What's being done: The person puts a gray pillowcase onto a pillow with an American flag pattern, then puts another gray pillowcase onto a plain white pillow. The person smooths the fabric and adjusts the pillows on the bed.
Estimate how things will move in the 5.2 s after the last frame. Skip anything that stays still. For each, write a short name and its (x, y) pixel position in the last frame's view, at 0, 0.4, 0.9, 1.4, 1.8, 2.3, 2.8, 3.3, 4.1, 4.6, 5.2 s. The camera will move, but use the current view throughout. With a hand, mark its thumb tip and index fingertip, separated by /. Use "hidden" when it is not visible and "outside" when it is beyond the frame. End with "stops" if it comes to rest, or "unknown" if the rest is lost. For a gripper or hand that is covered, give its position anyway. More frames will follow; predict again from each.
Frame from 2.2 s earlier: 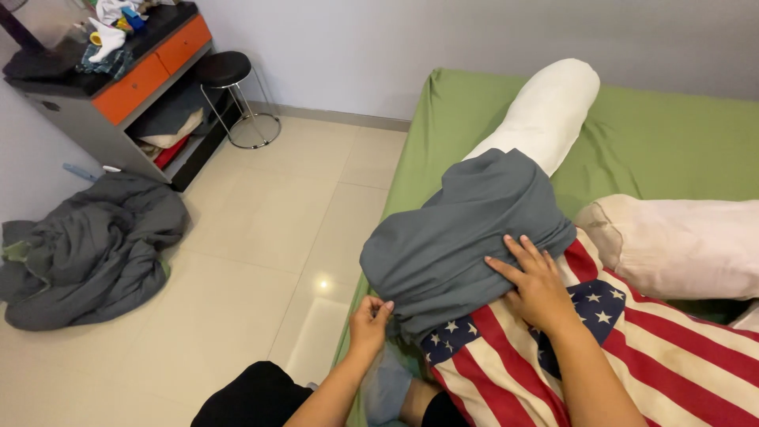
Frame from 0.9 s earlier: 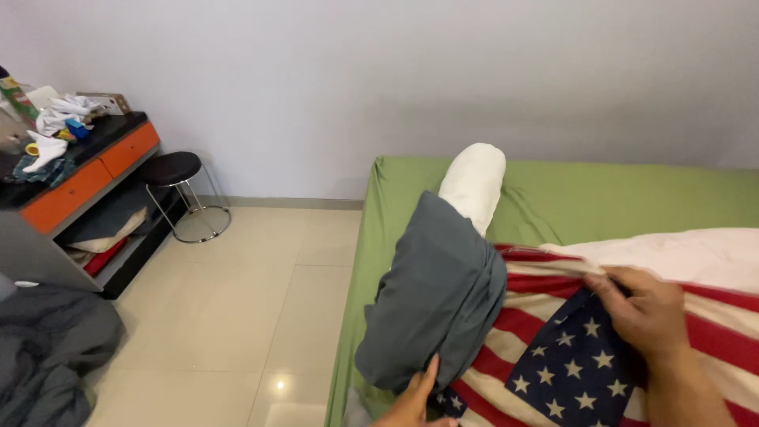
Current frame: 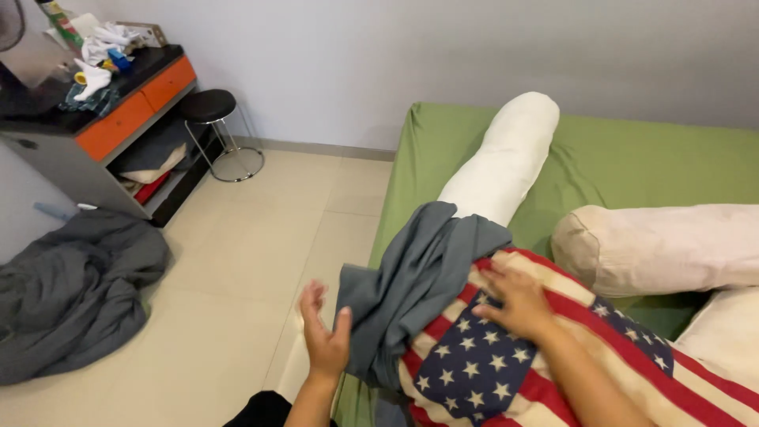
gray pillowcase: (415, 285) (414, 269) (447, 310) (484, 267) (481, 262) (477, 276) (474, 274) (470, 273) (469, 301) (482, 305) (606, 234)
American flag pillow: (540, 350) (532, 355) (563, 383) (585, 393) (583, 373) (580, 374) (575, 373) (582, 373) (604, 393) (604, 399) (694, 358)
left hand: (349, 317)/(314, 288) (420, 319)/(412, 304) (459, 406)/(459, 367) (430, 345)/(422, 320) (423, 325)/(400, 306) (438, 396)/(432, 390) (405, 348)/(406, 353) (481, 422)/(482, 417) (425, 344)/(415, 322) (410, 340)/(400, 335) (506, 307)/(487, 264)
right hand: (481, 314)/(483, 271) (458, 339)/(457, 301) (544, 280)/(543, 254) (616, 319)/(613, 283) (494, 350)/(491, 300) (507, 349)/(495, 316) (486, 387)/(479, 337) (489, 371)/(469, 334) (559, 294)/(553, 278) (615, 324)/(619, 323) outside

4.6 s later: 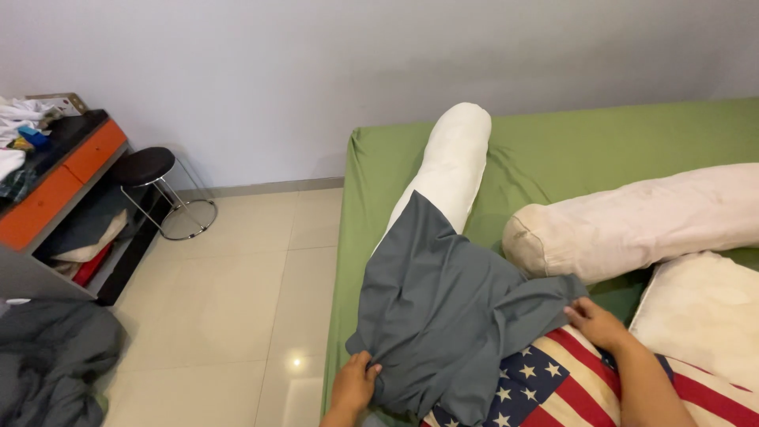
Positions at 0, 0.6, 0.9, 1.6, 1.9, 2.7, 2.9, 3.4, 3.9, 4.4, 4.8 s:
gray pillowcase: (445, 314) (530, 232) (426, 292) (381, 333) (373, 335) (470, 277) (436, 299) (439, 284) (434, 294) (438, 294) (424, 303)
American flag pillow: (569, 385) (622, 337) (561, 350) (505, 388) (498, 392) (538, 399) (529, 369) (530, 361) (529, 370) (530, 372) (537, 389)
left hand: (379, 365)/(369, 362) (457, 316)/(436, 276) (378, 300)/(383, 281) (338, 413)/(321, 394) (355, 417)/(349, 415) (392, 332)/(380, 331) (377, 352)/(367, 359) (379, 314)/(367, 300) (353, 373)/(350, 370) (377, 396)/(376, 398) (385, 389)/(373, 372)
right hand: (569, 309)/(574, 307) (688, 226)/(680, 219) (593, 370)/(554, 344) (420, 365)/(403, 340) (401, 357)/(362, 338) (500, 350)/(478, 313) (462, 349)/(432, 301) (446, 350)/(410, 331) (445, 358)/(421, 340) (437, 370)/(393, 337) (462, 347)/(451, 332)

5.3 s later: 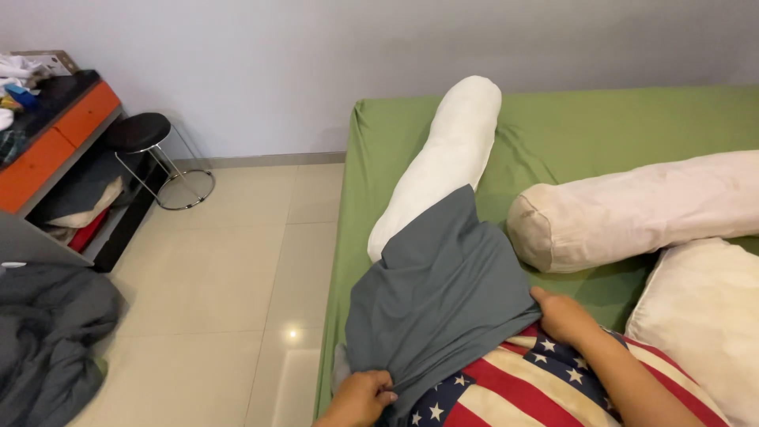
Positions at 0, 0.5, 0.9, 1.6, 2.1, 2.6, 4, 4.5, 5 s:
gray pillowcase: (439, 302) (417, 345) (415, 367) (411, 370) (409, 349) (396, 349) (406, 357) (383, 347) (389, 327)
American flag pillow: (540, 385) (572, 383) (543, 369) (543, 378) (543, 371) (538, 369) (540, 371) (516, 366) (488, 364)
left hand: (393, 389)/(388, 381) (459, 265)/(444, 237) (454, 319)/(447, 309) (457, 294)/(448, 292) (392, 284)/(380, 279) (374, 278)/(362, 280) (389, 284)/(396, 286) (321, 357)/(318, 357) (301, 401)/(297, 382)
right hand: (544, 308)/(533, 293) (482, 387)/(476, 374) (483, 249)/(476, 244) (425, 306)/(418, 289) (437, 282)/(433, 270) (432, 311)/(428, 298) (458, 292)/(454, 289) (422, 332)/(422, 308) (405, 348)/(396, 312)

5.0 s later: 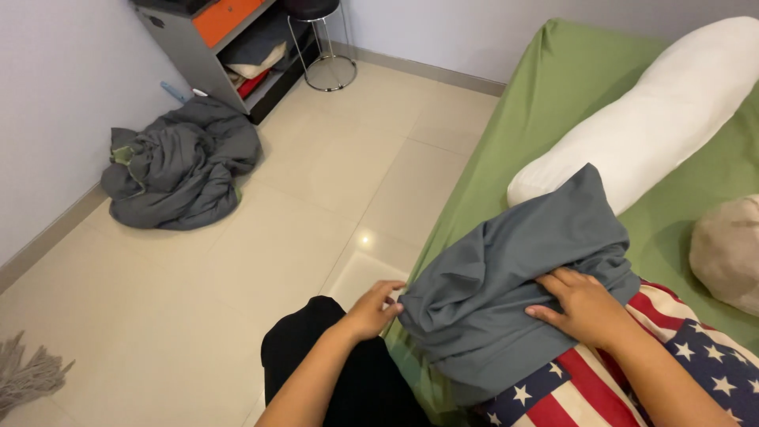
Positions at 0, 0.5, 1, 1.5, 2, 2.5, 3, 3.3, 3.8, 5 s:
gray pillowcase: (516, 282) (530, 266) (547, 257) (534, 258) (516, 261) (519, 276) (520, 286) (517, 291) (484, 301) (517, 270)
American flag pillow: (629, 374) (621, 369) (631, 370) (633, 365) (627, 368) (631, 375) (654, 392) (662, 397) (648, 398) outside
left hand: (402, 306)/(403, 289) (437, 276)/(436, 268) (464, 339)/(454, 333) (448, 346)/(441, 339) (427, 325)/(426, 325) (421, 365)/(418, 360) (485, 277)/(471, 252) (501, 270)/(475, 250) (442, 258)/(427, 248) (502, 320)/(478, 297)
right hand: (529, 311)/(531, 272) (452, 313)/(462, 265) (491, 285)/(485, 262) (476, 319)/(473, 311) (455, 326)/(451, 292) (459, 345)/(466, 333) (543, 336)/(528, 300) (569, 333)/(564, 319) (685, 336)/(689, 327) (559, 260)/(590, 269)

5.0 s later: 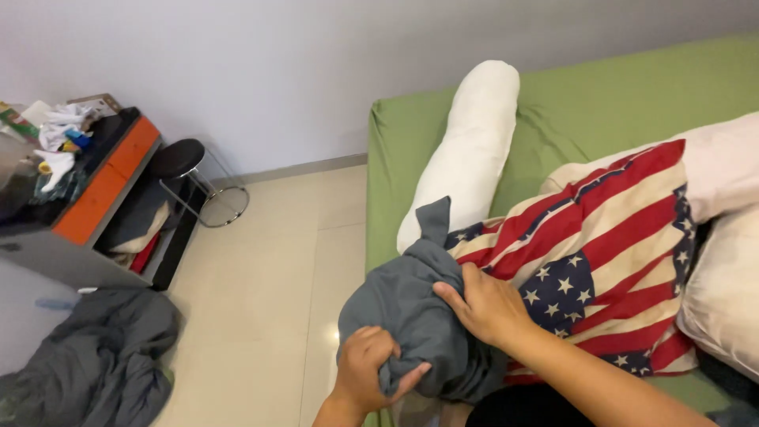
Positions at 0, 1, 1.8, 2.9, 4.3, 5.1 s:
gray pillowcase: (415, 314) (433, 344) (372, 292) (390, 253) (423, 324) (408, 307)
American flag pillow: (581, 267) (634, 283) (552, 261) (550, 250) (568, 278) (566, 275)
left hand: (421, 365)/(392, 356) (238, 367)/(221, 373) (335, 347)/(313, 328) (249, 262)/(248, 258) (395, 400)/(372, 358) unknown
right hand: (442, 288)/(470, 282) (520, 246)/(508, 218) (441, 330)/(432, 322) (536, 301)/(520, 299) (478, 227)/(488, 217) (479, 270)/(490, 264)

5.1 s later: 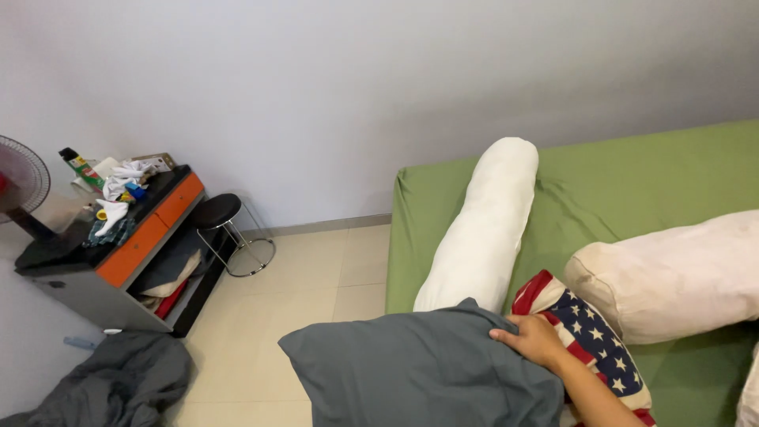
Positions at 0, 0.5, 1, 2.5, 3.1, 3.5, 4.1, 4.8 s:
gray pillowcase: (421, 368) (412, 246) (358, 294) (421, 361) (417, 370) (368, 345) (461, 267) (456, 298)
American flag pillow: (584, 344) (700, 283) (450, 383) outside (539, 412) (433, 409) (508, 400) outside
right hand: (494, 333)/(505, 327) (582, 364)/(594, 351) (529, 391)/(521, 330) (570, 407)/(556, 394) (538, 357)/(550, 317) outside/(461, 424) outside outside

